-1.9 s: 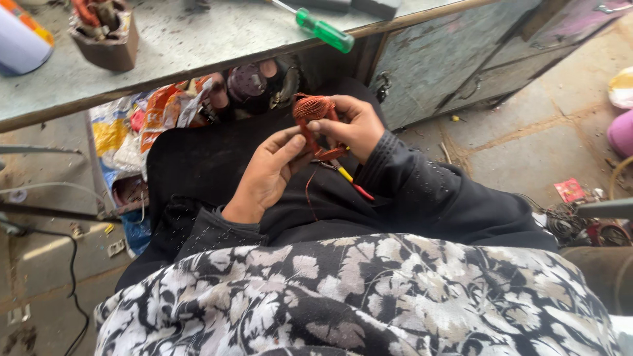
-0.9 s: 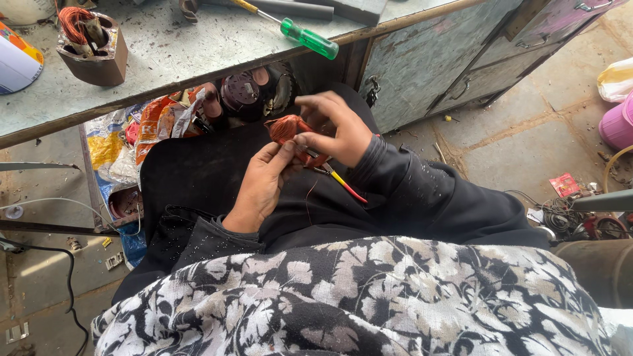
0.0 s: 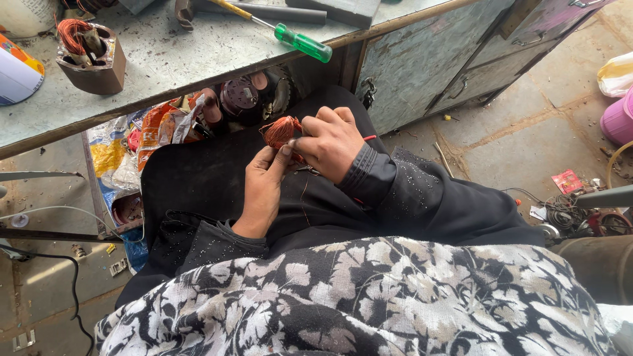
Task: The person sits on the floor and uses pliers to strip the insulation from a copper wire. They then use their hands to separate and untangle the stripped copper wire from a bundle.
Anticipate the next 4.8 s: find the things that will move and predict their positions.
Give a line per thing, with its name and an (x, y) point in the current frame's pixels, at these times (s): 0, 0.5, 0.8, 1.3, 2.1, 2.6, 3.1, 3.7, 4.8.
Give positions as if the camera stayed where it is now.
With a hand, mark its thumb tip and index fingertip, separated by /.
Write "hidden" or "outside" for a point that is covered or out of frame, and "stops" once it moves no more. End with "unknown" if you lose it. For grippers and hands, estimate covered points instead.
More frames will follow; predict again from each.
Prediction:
copper wire coil: (287, 136) (289, 136) (271, 131) (241, 148) (258, 143) (263, 136) (266, 132) (271, 142) (274, 149)
left hand: (285, 147)/(295, 145) (290, 151)/(296, 144) (259, 139)/(271, 136) (238, 131)/(260, 142) (245, 135)/(260, 130) (246, 132)/(262, 131) (255, 132)/(263, 125) (276, 140)/(270, 129) (281, 142)/(277, 129)
right hand: (301, 152)/(295, 146) (300, 155)/(297, 146) (296, 166)/(293, 158) (293, 153)/(289, 144) (367, 85)/(372, 78) (415, 83)/(425, 81) (416, 95)/(426, 88) (305, 151)/(300, 142) (315, 126)/(314, 125)

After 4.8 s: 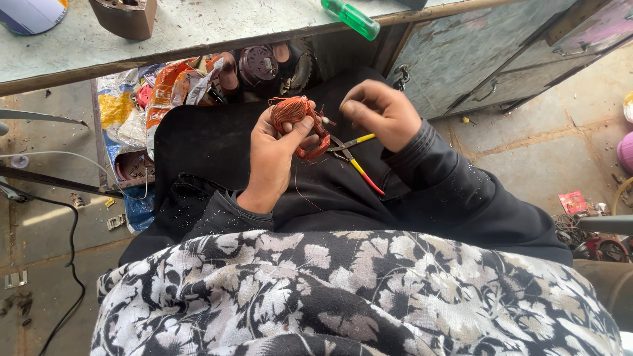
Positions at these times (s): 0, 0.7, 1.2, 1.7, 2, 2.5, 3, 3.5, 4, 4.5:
copper wire coil: (300, 127) (306, 129) (289, 117) (307, 126) (270, 107) (288, 123) (287, 123) (275, 119) (296, 125) (299, 131)
left hand: (309, 120)/(306, 106) (315, 125)/(314, 109) (293, 111)/(287, 102) (310, 118)/(311, 107) (258, 88)/(266, 81) (301, 117)/(279, 94) (298, 110)/(290, 90) (294, 106)/(281, 89) (307, 116)/(302, 95) (311, 123)/(307, 101)
right hand: (347, 108)/(345, 107) (329, 134)/(331, 129) (356, 94)/(360, 103) (335, 126)/(333, 113) (355, 119)/(355, 117) (319, 148)/(302, 125) (317, 165)/(299, 149) (332, 160)/(324, 150) (324, 124)/(315, 115) (293, 187)/(295, 184)

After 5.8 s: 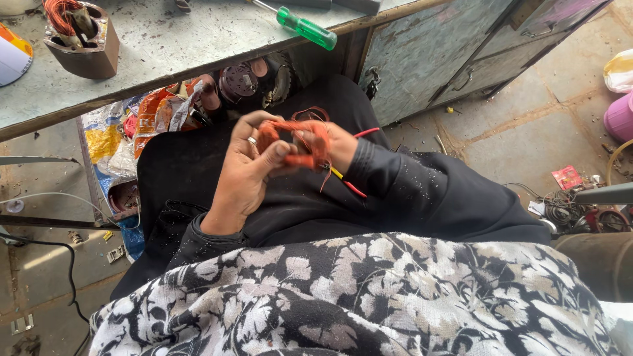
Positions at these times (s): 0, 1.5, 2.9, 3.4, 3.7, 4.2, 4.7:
copper wire coil: (294, 143) (287, 142) (263, 124) (268, 127) (265, 126) (281, 139) (285, 151)
left hand: (281, 142)/(275, 118) (280, 137)/(272, 121) (249, 125)/(243, 112) (257, 127)/(248, 113) (252, 125)/(246, 113) (278, 140)/(266, 122) (281, 145)/(278, 130)
right hand: (306, 134)/(295, 138) (308, 143)/(301, 116) (291, 170)/(284, 153) (307, 157)/(297, 146) (310, 156)/(299, 139) (316, 173)/(294, 160) (307, 164)/(294, 151)

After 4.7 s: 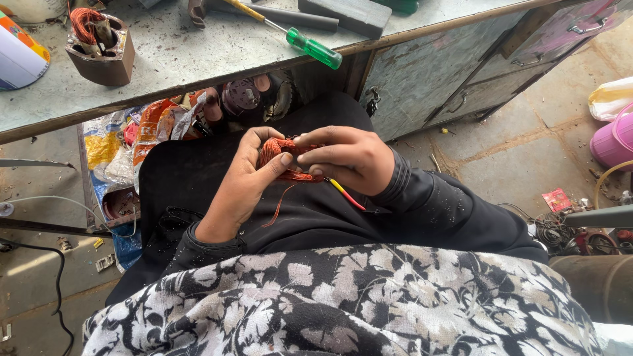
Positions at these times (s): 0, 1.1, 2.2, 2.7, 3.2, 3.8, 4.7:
copper wire coil: (291, 159) (281, 156) (307, 168) (310, 169) (317, 167) (317, 168) (314, 108)
left hand: (287, 153)/(284, 139) (274, 141)/(282, 132) (310, 155)/(302, 140) (288, 143)/(291, 138) (306, 154)/(308, 132) (298, 149)/(312, 136) (148, 68)/(59, 37)
right hand: (313, 172)/(301, 159) (306, 168)/(296, 120) (313, 160)/(298, 146) (317, 157)/(302, 141) (316, 151)/(307, 139) (321, 162)/(304, 115) (316, 84)/(311, 84)

